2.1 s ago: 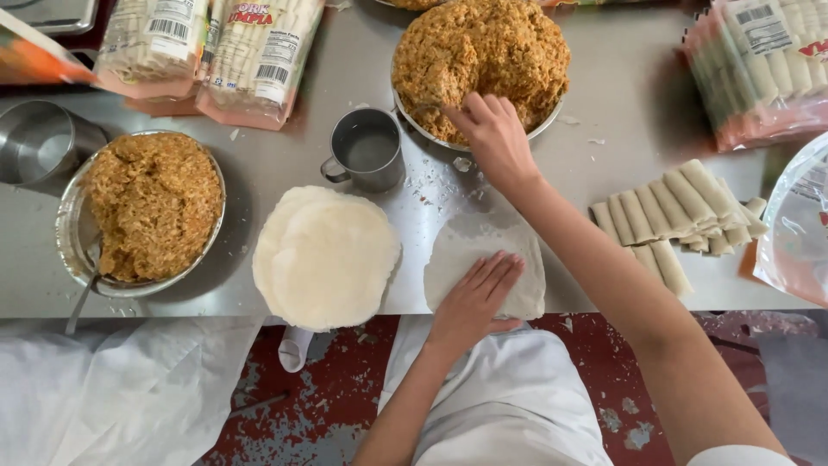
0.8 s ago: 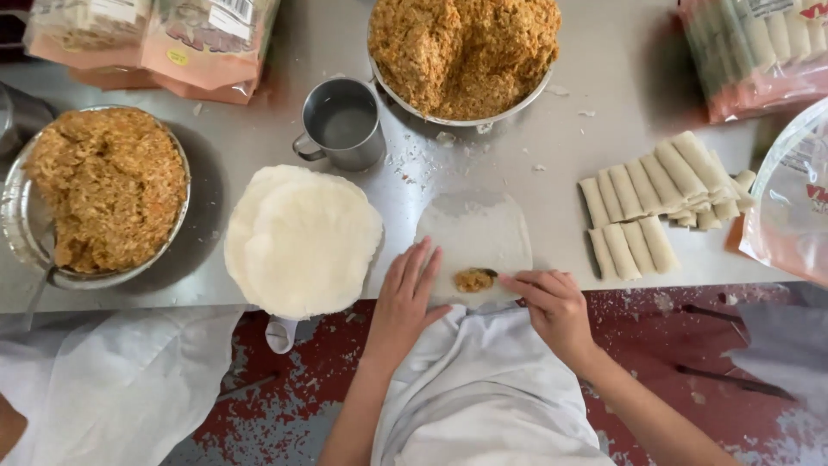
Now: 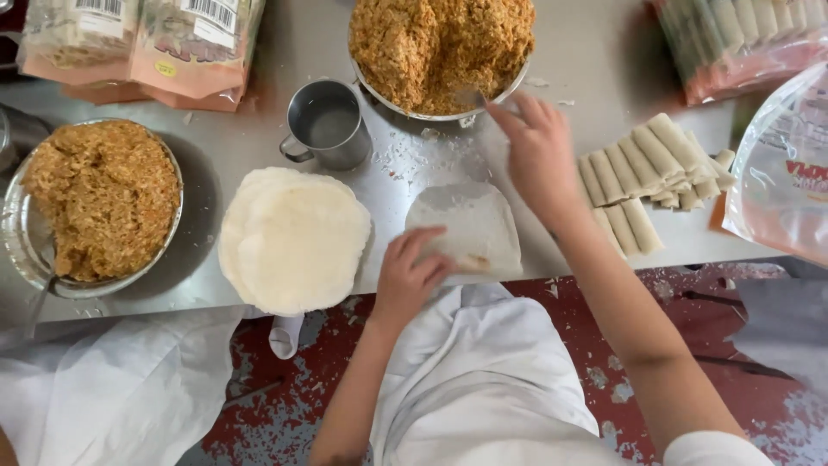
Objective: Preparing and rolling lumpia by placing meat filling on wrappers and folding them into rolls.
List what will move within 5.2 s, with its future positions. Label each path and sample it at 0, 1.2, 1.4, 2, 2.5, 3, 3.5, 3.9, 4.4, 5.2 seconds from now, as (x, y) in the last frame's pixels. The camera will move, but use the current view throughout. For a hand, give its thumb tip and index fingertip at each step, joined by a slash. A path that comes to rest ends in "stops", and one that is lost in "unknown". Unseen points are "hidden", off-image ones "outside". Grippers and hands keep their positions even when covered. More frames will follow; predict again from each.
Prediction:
metal fork: (484, 101) (476, 73) stops
thin lumpia wrapper: (463, 236) (460, 234) (461, 237) (456, 223) (455, 227) (453, 218) (451, 208) (444, 196) (463, 250) (551, 256)
left hand: (456, 265)/(445, 262) (438, 243)/(447, 233) (437, 243)/(413, 213) (469, 260)/(463, 248) (456, 258)/(456, 240) (447, 239)/(447, 223) (439, 224)/(441, 207) (442, 204)/(441, 192) (447, 249)/(452, 233) (482, 291)/(467, 235)
right hand: (512, 129)/(487, 110) (485, 233)/(486, 235) (481, 235)/(487, 236) (476, 248)/(481, 243) (474, 250)/(466, 237) (467, 233)/(462, 217) (470, 211)/(459, 199) (451, 197)/(447, 188) (475, 240)/(466, 223) (571, 283)/(560, 278)

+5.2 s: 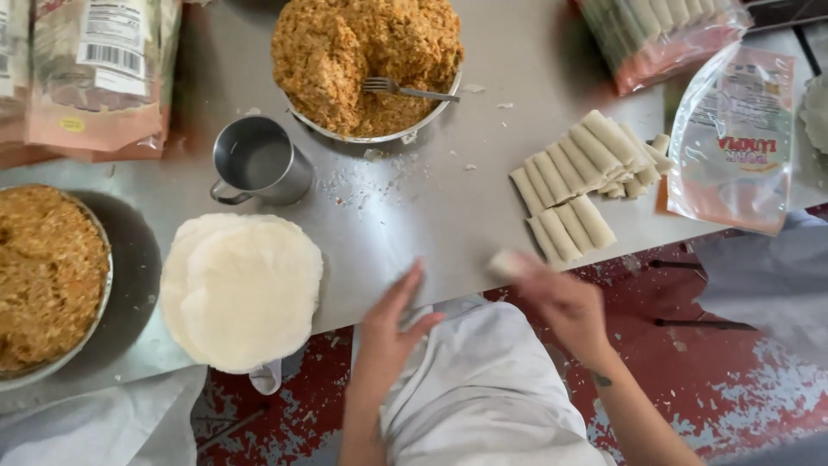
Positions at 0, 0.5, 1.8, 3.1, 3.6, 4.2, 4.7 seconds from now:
thin lumpia wrapper: (510, 267) (567, 228) stops
thin lumpia wrapper: hidden (239, 286) (414, 291) (406, 251) (407, 254) (404, 258) (399, 259)
left hand: (442, 319)/(420, 262) (288, 309)/(285, 301) (405, 319)/(406, 311) (450, 284)/(451, 265) (446, 290)/(448, 272) (456, 269)/(450, 264) (447, 264)/(446, 266)
right hand: (531, 293)/(519, 290) (544, 253)/(561, 233) (477, 292)/(470, 287) (459, 284)/(468, 247) (474, 270)/(473, 248) (457, 261)/(457, 260) (452, 267)/(450, 263)

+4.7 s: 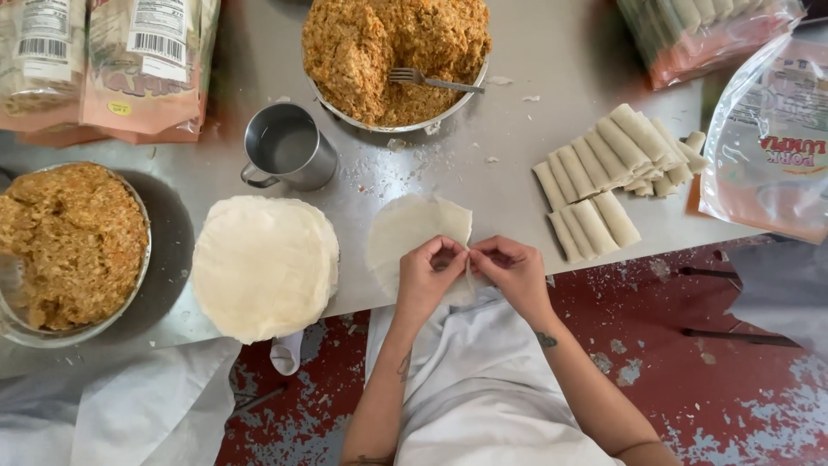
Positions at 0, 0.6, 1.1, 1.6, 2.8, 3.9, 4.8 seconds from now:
thin lumpia wrapper: (418, 246) (423, 246) (417, 244) (419, 245) (451, 267) (462, 264) (297, 276)
thin lumpia wrapper: hidden hidden hidden hidden (425, 247) (434, 266) (224, 388)
left hand: (466, 253)/(464, 255) (457, 248)/(452, 251) (464, 251)/(458, 254) (466, 258)/(464, 256) (444, 268)/(426, 245) (426, 234)/(426, 240) (155, 422)/(172, 404)
right hand: (471, 256)/(469, 252) (477, 252)/(478, 249) (483, 254)/(480, 255) (485, 258)/(487, 250) (472, 270)/(476, 242) (480, 227)/(490, 233) (322, 252)/(305, 233)

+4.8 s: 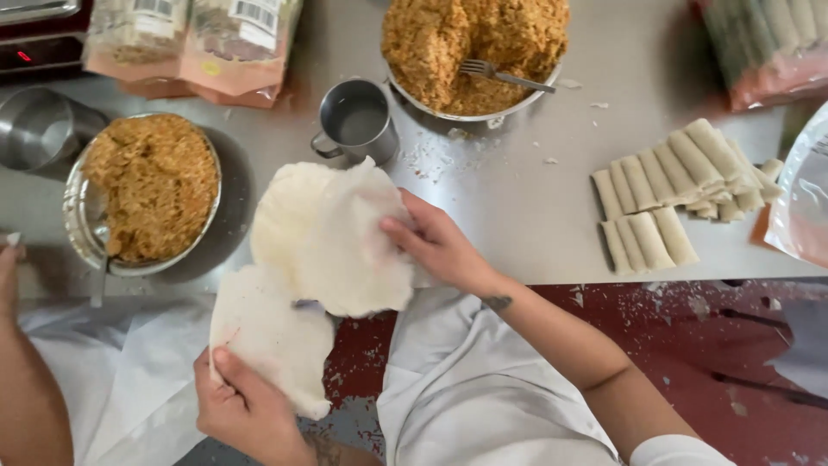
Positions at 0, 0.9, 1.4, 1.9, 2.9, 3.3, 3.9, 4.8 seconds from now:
metal fork: (506, 76) (506, 76) (506, 76) (506, 76) (504, 72) (457, 77) (491, 116) (512, 260)
thin lumpia wrapper: (358, 241) (492, 240) (478, 240) stops
thin lumpia wrapper: (269, 339) (315, 231) stops
left hand: (214, 354)/(227, 342) (485, 233)/(466, 193) (514, 288)/(484, 233) (498, 285)/(445, 225) (496, 252)/(460, 200) (497, 253)/(462, 200) (487, 255)/(468, 207) (469, 284)/(459, 239)
right hand: (384, 222)/(368, 203) (496, 222)/(485, 193) (338, 138)/(360, 126) (495, 224)/(468, 193) (515, 89)/(506, 88) (474, 82)/(462, 73) (504, 119)/(490, 106) (522, 258)/(521, 256)

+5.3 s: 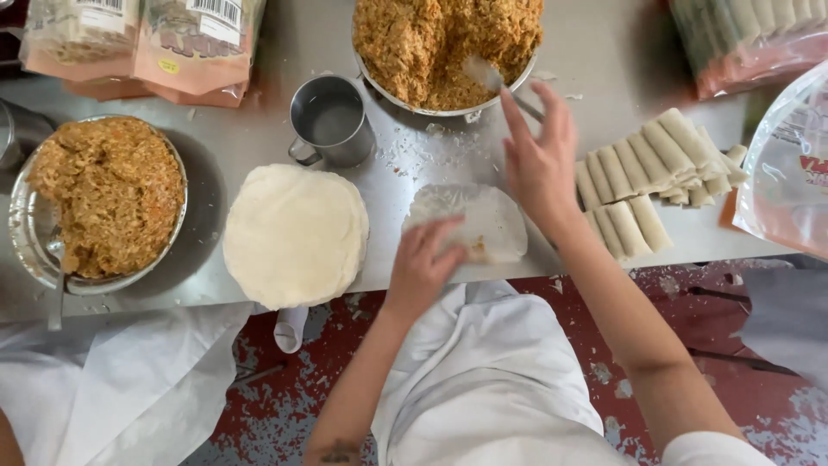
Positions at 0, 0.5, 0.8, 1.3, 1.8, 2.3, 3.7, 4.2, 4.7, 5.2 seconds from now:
metal fork: (507, 92) (512, 69) stops
thin lumpia wrapper: (466, 227) (467, 222) (465, 224) (465, 220) (460, 216) (460, 216) (454, 185) (471, 244) (535, 261) (644, 217)
left hand: (464, 252)/(457, 253) (470, 269)/(468, 229) (440, 241)/(447, 233) (433, 250)/(393, 236) (476, 253)/(467, 244) (459, 249)/(459, 228) (451, 192)/(450, 184) (463, 258)/(461, 237) (471, 263)/(477, 259) (337, 267)/(333, 257)
right hand: (517, 135)/(504, 89) (484, 258)/(467, 225) (500, 232)/(483, 226) (503, 234)/(536, 223) (480, 240)/(486, 233) (472, 245)/(469, 227) (456, 191)/(454, 178) (469, 262)/(467, 228) (552, 287)/(546, 281) (643, 218)/(673, 190)

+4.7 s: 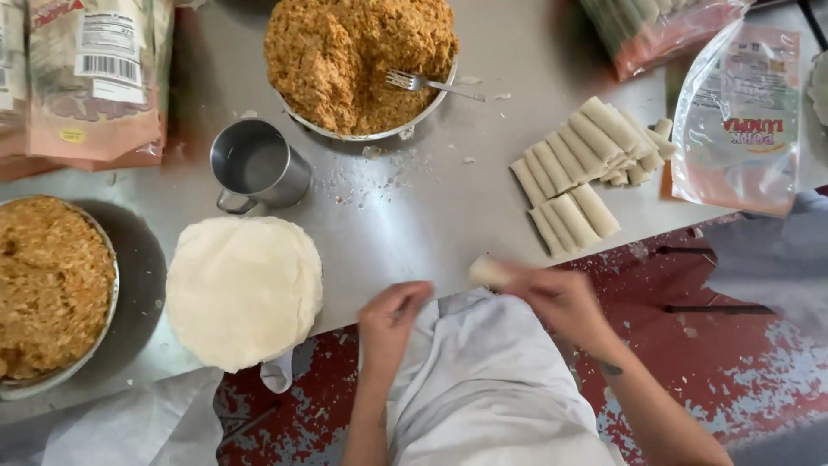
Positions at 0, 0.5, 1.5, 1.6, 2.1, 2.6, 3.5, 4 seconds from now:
thin lumpia wrapper: (490, 273) (581, 218) hidden hidden hidden hidden hidden hidden
thin lumpia wrapper: (243, 293) (245, 292) (418, 261) stops
left hand: (426, 288)/(432, 283) (289, 320)/(284, 309) (436, 266)/(410, 227) (438, 269)/(406, 230) (469, 302)/(437, 245) (443, 298)/(384, 258) (423, 265)/(419, 244) (441, 274)/(397, 228)
right hand: (513, 294)/(506, 289) (581, 217)/(601, 187) (441, 254)/(417, 227) (440, 249)/(415, 217) (244, 205)/(267, 181) (414, 260)/(383, 233) (425, 90)/(459, 71) (412, 82)/(410, 94)

